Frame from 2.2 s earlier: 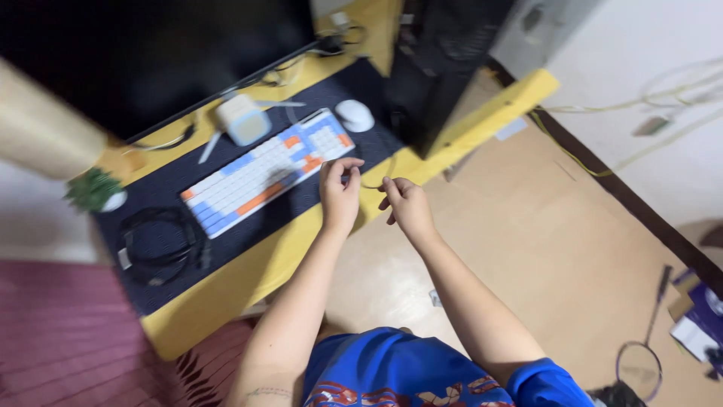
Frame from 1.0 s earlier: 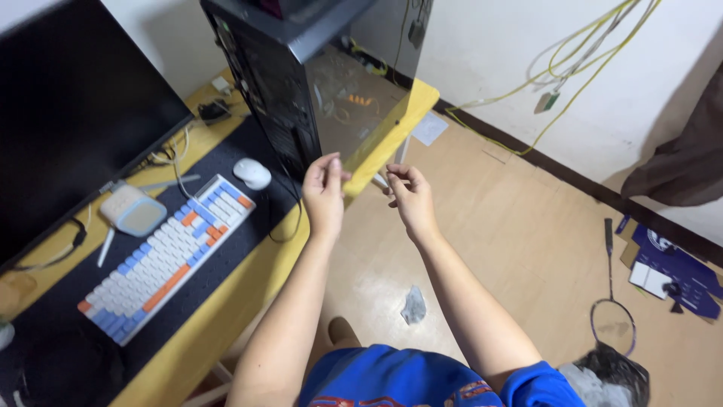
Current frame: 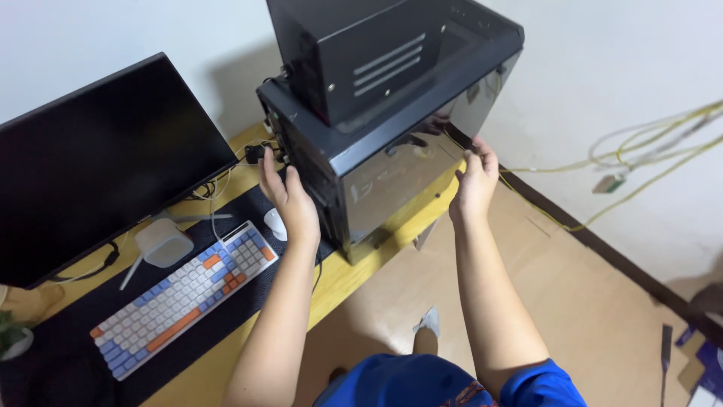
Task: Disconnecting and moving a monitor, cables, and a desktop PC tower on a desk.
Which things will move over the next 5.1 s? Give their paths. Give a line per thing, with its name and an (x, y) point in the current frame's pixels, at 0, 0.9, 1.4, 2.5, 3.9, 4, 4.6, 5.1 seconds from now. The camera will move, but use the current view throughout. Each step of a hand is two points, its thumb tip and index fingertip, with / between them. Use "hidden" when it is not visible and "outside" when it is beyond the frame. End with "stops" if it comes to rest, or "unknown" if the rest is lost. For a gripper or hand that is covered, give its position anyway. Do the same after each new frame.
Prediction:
black desktop PC tower: (378, 153) (410, 153) (418, 158) (417, 160) (435, 170) (440, 169) (430, 179) (431, 182)
left hand: (291, 169)/(268, 149) (303, 173)/(291, 167) (303, 167)/(310, 158) (280, 227)/(284, 219) (309, 200)/(309, 186) (308, 193)/(306, 179) (321, 183)/(328, 178) (323, 194)/(331, 188)
right hand: (468, 153)/(471, 139) (561, 60)/(522, 54) (536, 36)/(476, 45) (517, 43)/(477, 51) (454, 209)/(450, 207) (453, 211)/(453, 212) (509, 157)/(509, 154) (535, 113)/(508, 107)

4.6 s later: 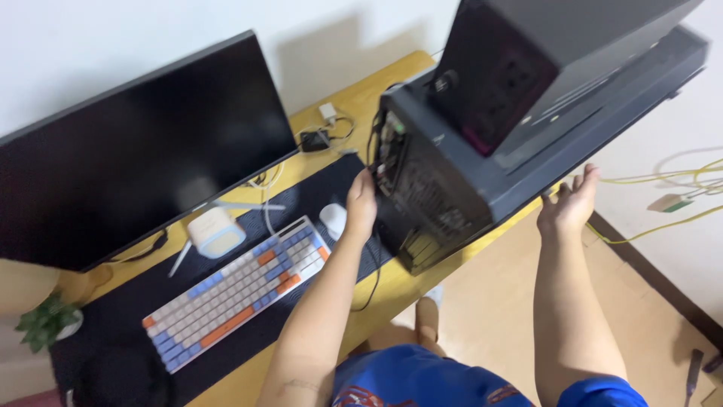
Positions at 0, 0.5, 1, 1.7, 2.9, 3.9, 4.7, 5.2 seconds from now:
black desktop PC tower: (486, 181) (515, 171) (533, 155) (551, 172) (540, 100) (467, 119) stops
black power cord: (376, 277) (376, 277) (376, 277) (376, 277) hidden (381, 170) (369, 99) (363, 105)
black power strip with white charger and cables: (315, 139) (315, 139) (315, 139) (315, 139) (315, 139) (315, 139) (315, 139) (335, 133)
left hand: (368, 175)/(374, 169) (367, 188)/(376, 181) (363, 179)/(367, 169) (368, 172)/(375, 163) (340, 128)/(352, 123) (342, 172)/(346, 167) (351, 170)/(337, 163) (331, 148)/(337, 152)
right hand: (597, 172)/(588, 165) (634, 122)/(593, 109) (607, 108)/(569, 105) (589, 108)/(568, 117) (576, 65)/(566, 79) (458, 217)/(449, 213) (380, 247)/(372, 235) (382, 247)/(376, 236)

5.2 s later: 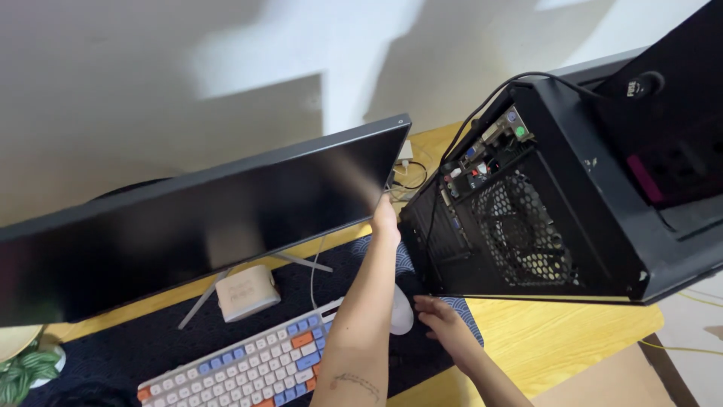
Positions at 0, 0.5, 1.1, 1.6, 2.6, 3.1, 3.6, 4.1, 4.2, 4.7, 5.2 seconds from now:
black power strip with white charger and cables: (394, 177) (398, 183) (386, 206) (363, 243) (378, 285) (389, 271) stops
left hand: (387, 191)/(391, 196) (394, 188)/(398, 191) (375, 216)/(364, 210) (344, 244)/(336, 238) (339, 314)/(335, 298) (290, 356)/(285, 338) (133, 385)/(131, 357) (152, 305)/(144, 283) (162, 294)/(144, 276) (160, 260)/(163, 250) (183, 247)/(180, 235)
right hand: (423, 315)/(417, 299) (413, 315)/(408, 297) (409, 312)/(403, 289) (376, 266)/(377, 219) (395, 349)/(389, 303) (350, 386)/(325, 350) (184, 396)/(160, 378) (165, 332)/(162, 313) (174, 329)/(174, 309) (194, 323)/(196, 303) (208, 301)/(233, 266)

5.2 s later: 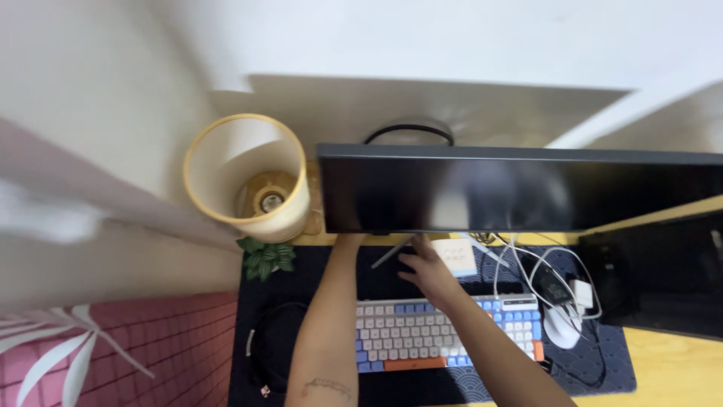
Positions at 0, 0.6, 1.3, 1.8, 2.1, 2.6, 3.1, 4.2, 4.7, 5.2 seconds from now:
black power cord: (599, 367) (599, 367) (599, 367) (599, 367) (599, 367) (599, 367) (599, 368) hidden hidden outside
black power strip with white charger and cables: (556, 286) (556, 286) (546, 295) (546, 265) (548, 235) (583, 221) (625, 216) stops
left hand: (363, 192)/(361, 179) (357, 235)/(350, 230) (563, 319)/(559, 291) (541, 268)/(534, 243) (524, 234)/(521, 217) (516, 251)/(527, 241) (565, 365)/(562, 349) unknown
right hand: (404, 256)/(418, 228) (460, 263)/(453, 245) (572, 352)/(601, 340) (579, 314)/(584, 294) (565, 276)/(570, 253) (560, 243)/(564, 219) (598, 298)/(587, 273) outside (716, 235)/outside (704, 226)/(718, 194)

